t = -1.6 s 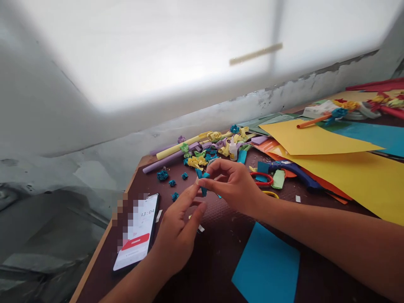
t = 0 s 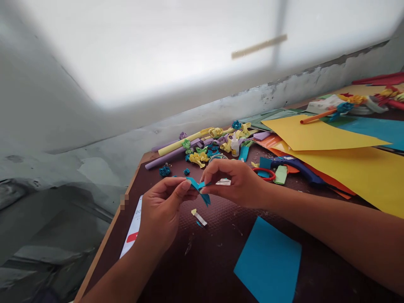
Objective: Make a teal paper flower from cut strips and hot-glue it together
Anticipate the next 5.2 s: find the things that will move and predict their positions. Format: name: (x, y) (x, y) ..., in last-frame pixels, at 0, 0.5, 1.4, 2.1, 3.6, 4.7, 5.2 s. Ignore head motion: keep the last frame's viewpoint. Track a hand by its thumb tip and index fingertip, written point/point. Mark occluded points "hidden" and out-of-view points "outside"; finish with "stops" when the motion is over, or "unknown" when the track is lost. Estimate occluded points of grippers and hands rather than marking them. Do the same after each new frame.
left hand: (190, 181)/(189, 183) (197, 188)/(192, 185) (215, 206)/(194, 178) (197, 194)/(197, 190) (191, 188)/(192, 186) (198, 189)/(192, 184) (203, 194)/(200, 180)
right hand: (202, 193)/(205, 184) (206, 180)/(201, 180) (204, 181)/(201, 177) (203, 190)/(199, 188) (206, 209)/(186, 179) (203, 192)/(199, 184) (198, 197)/(202, 183)

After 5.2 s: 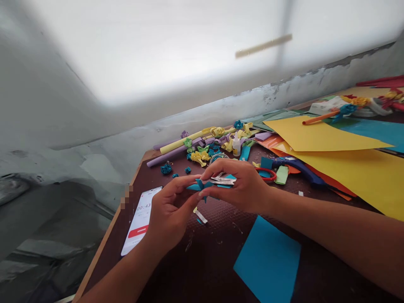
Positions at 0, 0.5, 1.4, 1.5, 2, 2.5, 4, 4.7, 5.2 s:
folded teal paper flower piece: (201, 187) (201, 189) (200, 190) (200, 189) (201, 189) (200, 187) (201, 184) (202, 194) (203, 203)
left hand: (205, 192)/(202, 178) (201, 196)/(200, 182) (198, 197)/(202, 183) (199, 197)/(203, 181) (202, 196)/(208, 181) (203, 191)/(205, 183) (204, 191)/(200, 182) (203, 186)/(199, 188) (206, 197)/(202, 192)
right hand: (200, 194)/(204, 181) (200, 197)/(205, 183) (207, 188)/(210, 186) (209, 187)/(209, 184) (208, 189)/(208, 185) (207, 182)/(212, 185) (202, 186)/(197, 175) (199, 191)/(203, 175) (200, 200)/(207, 186)

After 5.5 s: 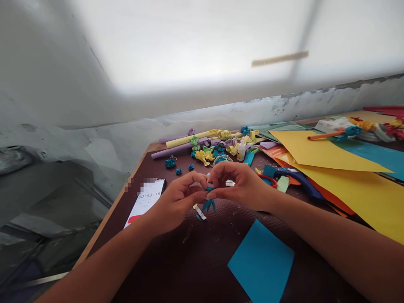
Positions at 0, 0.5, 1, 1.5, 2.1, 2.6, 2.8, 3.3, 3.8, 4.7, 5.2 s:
folded teal paper flower piece: (209, 197) (210, 200) (213, 210) (210, 198) (208, 195) (207, 202) (208, 197) (211, 191) (206, 197) (207, 195) (205, 193)
left hand: (210, 193)/(208, 191) (212, 195)/(208, 194) (213, 203)/(207, 197) (213, 195)/(208, 190) (204, 189)/(207, 184) (210, 186)/(209, 195) (209, 182)/(206, 185) (212, 190)/(206, 189) (209, 184)/(209, 190) (208, 181)/(211, 189) (204, 180)/(205, 184)
right hand: (207, 198)/(213, 185) (210, 201)/(213, 189) (212, 203)/(212, 187) (212, 193)/(208, 186) (210, 189)/(209, 189) (207, 195)/(211, 193) (211, 189)/(214, 190) (213, 182)/(208, 179) (210, 188)/(208, 190) (217, 189)/(212, 192) (216, 192)/(210, 192)

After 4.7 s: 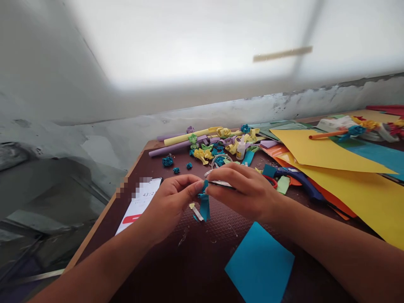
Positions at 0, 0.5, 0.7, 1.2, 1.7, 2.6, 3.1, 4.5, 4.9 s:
folded teal paper flower piece: (204, 197) (202, 196) (202, 192) (203, 191) (201, 180) (194, 174) (195, 176) (204, 181) (201, 179)
left hand: (205, 182)/(208, 190) (201, 181)/(202, 186) (200, 179)/(199, 186) (198, 177)/(198, 182) (190, 188)/(198, 186) (184, 174)/(182, 173) (188, 178)/(190, 172) (195, 188)/(204, 188) (191, 179)/(198, 173)
right hand: (215, 191)/(209, 194) (213, 194)/(207, 194) (213, 197)/(210, 198) (213, 196)/(212, 200) (203, 195)/(204, 171) (209, 177)/(211, 170) (209, 181)/(206, 172) (205, 177)/(211, 182) (205, 184)/(207, 174)

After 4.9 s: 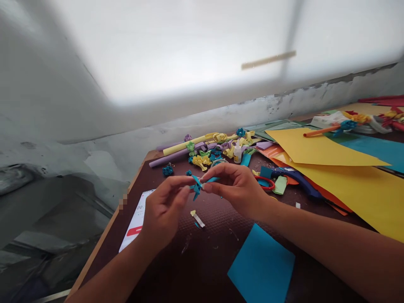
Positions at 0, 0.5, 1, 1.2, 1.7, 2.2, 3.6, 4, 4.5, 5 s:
folded teal paper flower piece: (198, 186) (197, 199) (200, 201) (204, 200) (202, 199) (201, 197) (198, 209) (196, 204) (198, 199) (197, 198)
left hand: (189, 187)/(195, 181) (196, 186)/(199, 192) (199, 192)/(200, 190) (199, 191)/(200, 192) (201, 195)/(204, 187) (200, 195)/(200, 185) unknown
right hand: (201, 191)/(203, 181) (200, 206)/(204, 186) (205, 192)/(203, 187) (207, 194)/(202, 189) (204, 197)/(203, 195) (204, 199)/(205, 192) (204, 203)/(207, 201) (200, 205)/(204, 207) (207, 198)/(210, 195) (205, 196)/(208, 195)

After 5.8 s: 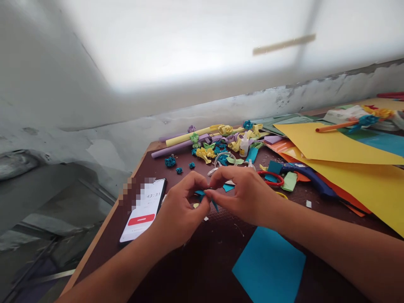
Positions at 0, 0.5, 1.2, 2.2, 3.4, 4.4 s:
folded teal paper flower piece: (206, 196) (206, 198) (202, 193) (204, 187) (211, 187) (212, 190)
left hand: (209, 195)/(210, 191) (214, 199)/(214, 193) (205, 193)/(207, 177) (208, 185)/(205, 180) (209, 183)/(207, 178) (213, 189)/(210, 184)
right hand: (209, 190)/(211, 188) (212, 193)/(213, 191) (209, 188)/(209, 189) (213, 180)/(207, 182) (207, 184)/(210, 173) (208, 188)/(211, 176)

